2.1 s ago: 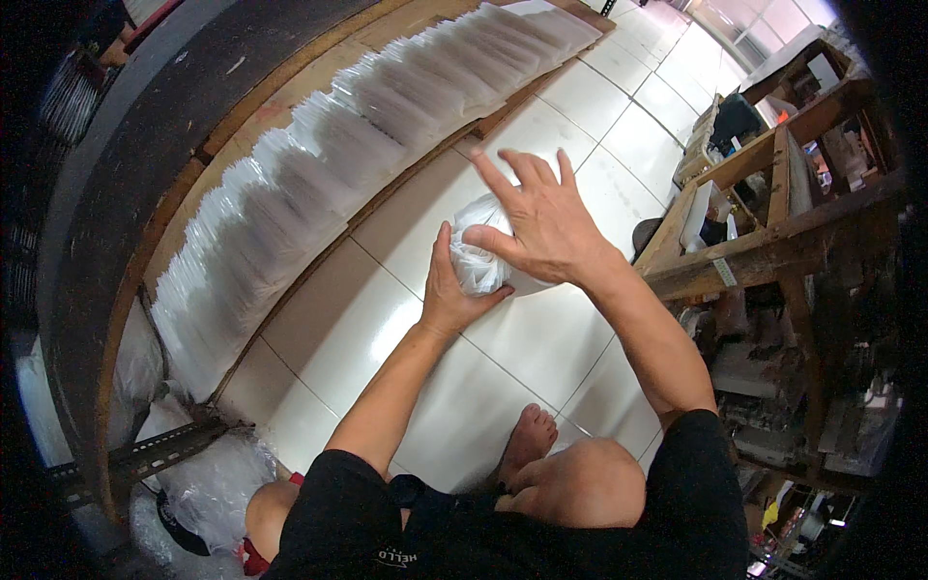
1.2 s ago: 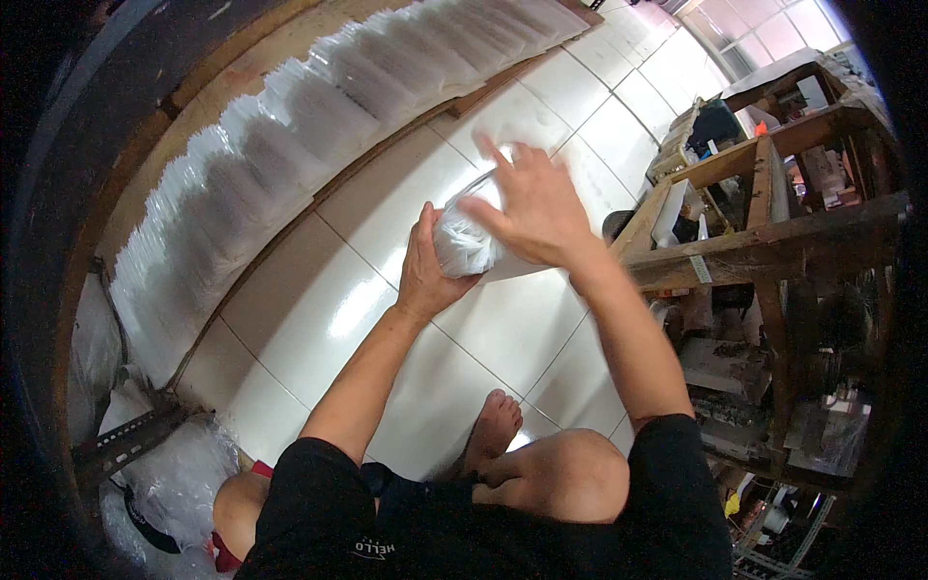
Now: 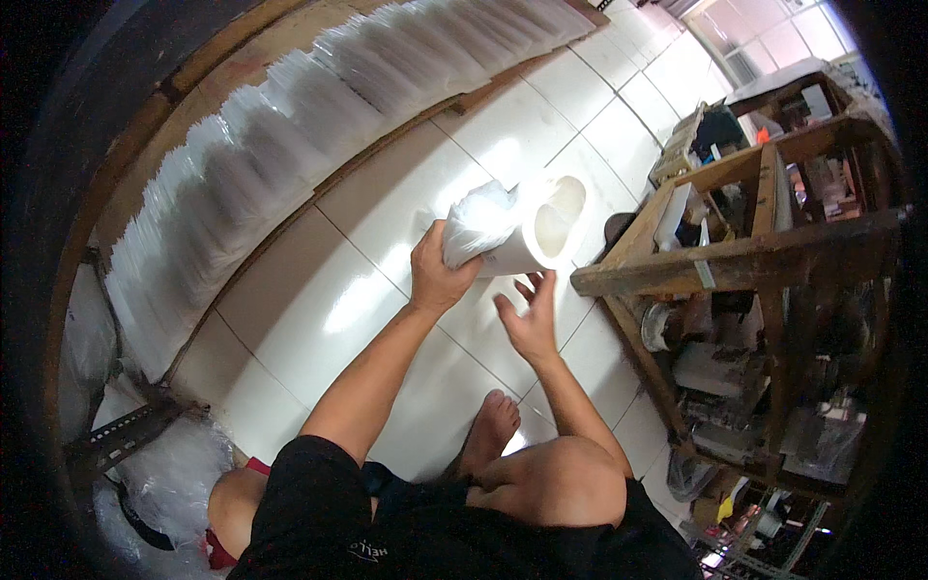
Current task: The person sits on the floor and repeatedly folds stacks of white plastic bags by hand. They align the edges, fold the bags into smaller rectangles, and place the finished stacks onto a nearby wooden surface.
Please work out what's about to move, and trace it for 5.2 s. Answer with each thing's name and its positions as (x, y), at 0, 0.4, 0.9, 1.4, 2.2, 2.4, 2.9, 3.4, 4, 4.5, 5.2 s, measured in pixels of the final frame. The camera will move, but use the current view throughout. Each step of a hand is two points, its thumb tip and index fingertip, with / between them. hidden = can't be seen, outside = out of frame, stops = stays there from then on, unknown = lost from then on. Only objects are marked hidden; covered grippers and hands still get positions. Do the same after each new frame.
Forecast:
stack of white KLAMBY plastic bags: (515, 225) (472, 242) (410, 317) (404, 315) (408, 315) (408, 314) (400, 318) (407, 316) (407, 317) (408, 317) (396, 314)
left hand: (480, 256)/(464, 227) (421, 274)/(419, 259) (347, 298)/(320, 293) (307, 299)/(301, 302) (307, 299)/(301, 301) (310, 298)/(304, 303) (302, 295)/(283, 281) (306, 293)/(287, 284) (311, 296)/(283, 271) (316, 297)/(294, 281) (435, 352)/(406, 319)
right hand: (504, 296)/(541, 255) (523, 276)/(528, 263) (451, 304)/(463, 274) (491, 318)/(494, 308) (505, 308)/(511, 286) (508, 275)/(524, 251) (481, 233)/(479, 229) (505, 250)/(518, 231) (504, 303)/(510, 301) (458, 348)/(467, 310) (448, 359)/(453, 320)

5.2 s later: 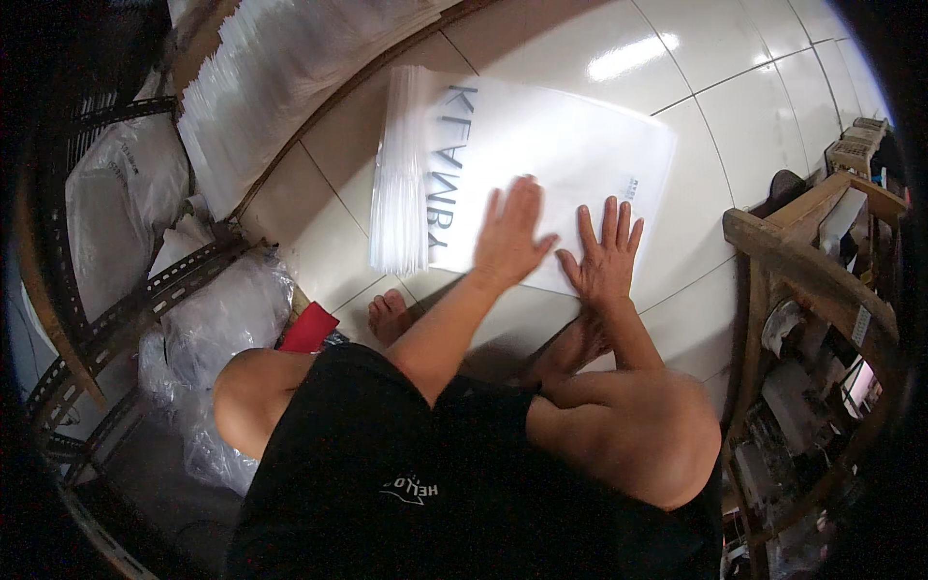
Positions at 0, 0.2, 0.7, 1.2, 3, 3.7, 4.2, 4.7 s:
stack of white KLAMBY plastic bags: (519, 177) (524, 180) (523, 178) (518, 185) (573, 105) (569, 200) (558, 197) (528, 202)
left hand: (551, 235)/(530, 186) (481, 211)/(449, 172) (552, 178)/(529, 133) (488, 124)/(453, 84) (456, 189)/(423, 157) (449, 160)/(449, 156) (465, 173)/(459, 169) (466, 172)/(462, 167)
right hand: (563, 248)/(584, 206) (566, 248)/(589, 206) (591, 160)/(614, 116) (586, 166)/(605, 120) (648, 236)/(664, 221) (684, 176)/(687, 177) (663, 195)/(673, 179) (617, 203)/(634, 182)

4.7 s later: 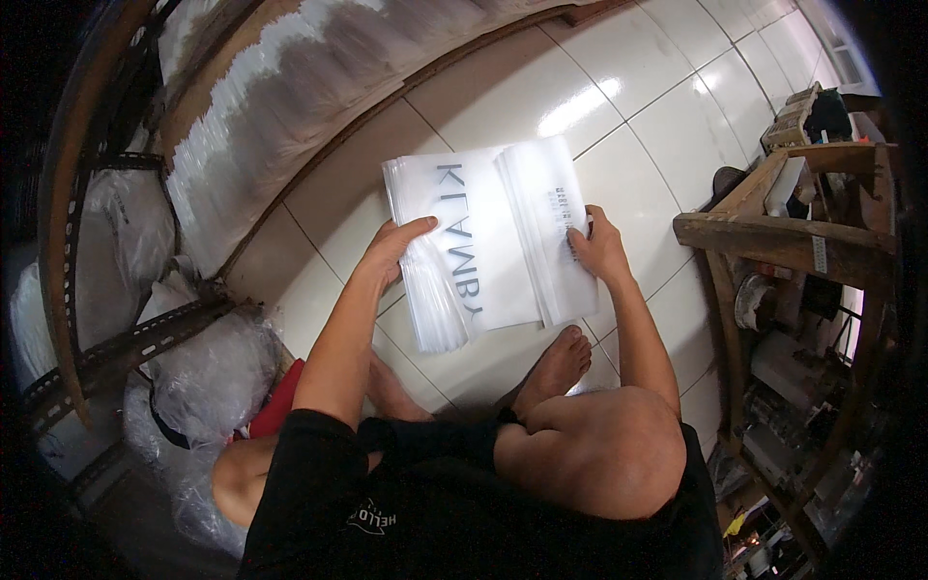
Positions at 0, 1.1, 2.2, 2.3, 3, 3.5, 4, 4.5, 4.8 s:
stack of white KLAMBY plastic bags: (493, 244) (518, 197) (490, 204) (476, 200) (531, 193) (514, 171) (516, 160) (525, 148) (510, 175)
left hand: (435, 222)/(430, 221) (499, 233)/(471, 205) (505, 228)/(475, 191) (495, 232)/(460, 194) (499, 237)/(481, 211) (502, 223)/(493, 194) (489, 207)/(475, 183) (426, 183)/(435, 187) (396, 211)/(422, 215)
right hand: (573, 232)/(585, 211) (590, 226)/(567, 187) (461, 178)/(486, 31) (424, 205)/(444, 5) (519, 273)/(552, 226) (516, 260)/(528, 218) (572, 211)/(578, 201) (667, 123)/(673, 102) (723, 68)/(731, 32)

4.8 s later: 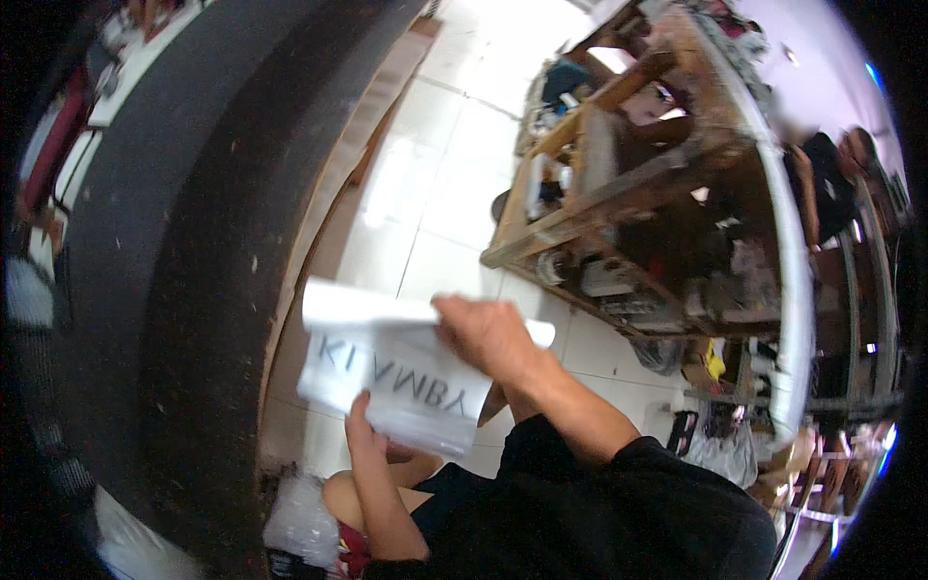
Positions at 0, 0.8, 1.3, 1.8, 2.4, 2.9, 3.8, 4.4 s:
stack of white KLAMBY plastic bags: (406, 360) (827, 285) (791, 307) (793, 305) (801, 295) (781, 278) (802, 277) (786, 290)
left hand: (363, 390)/(369, 383) (824, 344)/(783, 331) (762, 382)/(710, 406) (756, 368)/(713, 386) (753, 370)/(712, 387) (751, 369)/(713, 387) (829, 210)/(821, 202) (777, 290)/(747, 298)
right hand: (447, 322)/(445, 309) (816, 199)/(801, 195) (772, 215)/(754, 211) (777, 216)/(766, 187) (777, 237)/(771, 213) (759, 168)/(752, 117) (768, 243)/(760, 187) (772, 239)/(762, 184)

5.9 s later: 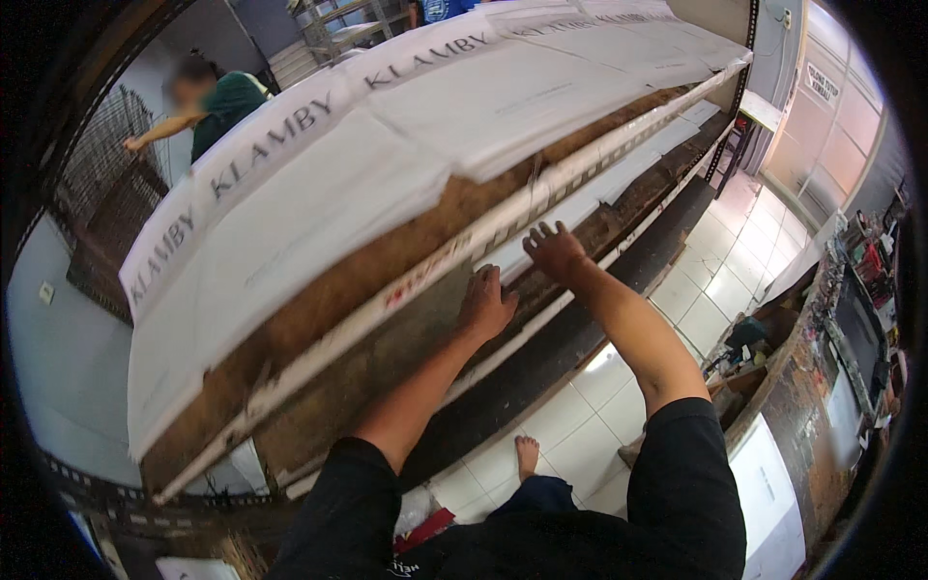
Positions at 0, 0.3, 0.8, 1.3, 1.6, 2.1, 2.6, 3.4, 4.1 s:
stack of white KLAMBY plastic bags: (510, 257) (532, 244) (569, 223) (483, 480) (519, 557) (505, 565) (487, 568) (542, 492) (539, 487)
left hand: (516, 298)/(495, 269) (493, 281)/(491, 254) (473, 271)/(478, 261) (396, 527)/(361, 493) (424, 508)/(460, 491) (446, 559)/(472, 543) (450, 535)/(478, 518) (497, 504)/(514, 481) (502, 500)/(491, 494)
right hand: (540, 259)/(529, 239) (522, 254)/(513, 240) (537, 273)/(515, 238) (612, 455)/(588, 441) outside outside outside/(493, 576) (580, 480)/(582, 473) (579, 462)/(584, 454)

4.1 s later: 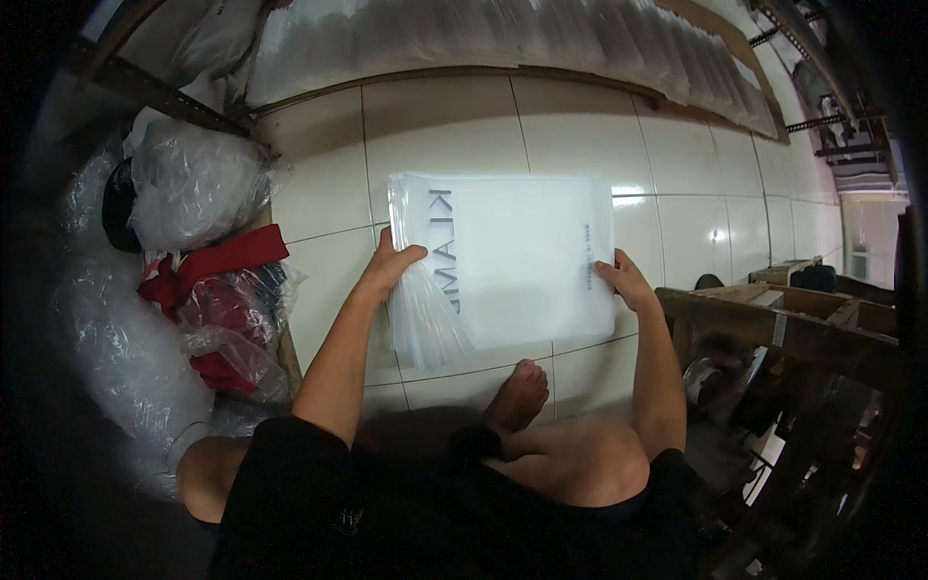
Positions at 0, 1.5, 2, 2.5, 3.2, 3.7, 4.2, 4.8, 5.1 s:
stack of white KLAMBY plastic bags: (505, 265) (490, 235) (540, 239) (532, 237) (540, 236) (534, 236) (506, 221) (549, 235) (555, 241)
left hand: (421, 250)/(403, 231) (486, 251)/(447, 224) (513, 288)/(456, 224) (513, 282)/(480, 213) (509, 281)/(465, 202) (514, 271)/(481, 198) (520, 276)/(481, 195) (526, 274)/(483, 198) (524, 256)/(485, 191)
right hand: (595, 262)/(601, 255) (534, 251)/(538, 231) (622, 295)/(617, 186) (458, 282)/(492, 149) (445, 278)/(479, 137) (548, 238)/(609, 91) (468, 238)/(513, 89) (496, 182)/(527, 83) (524, 148)/(562, 60)

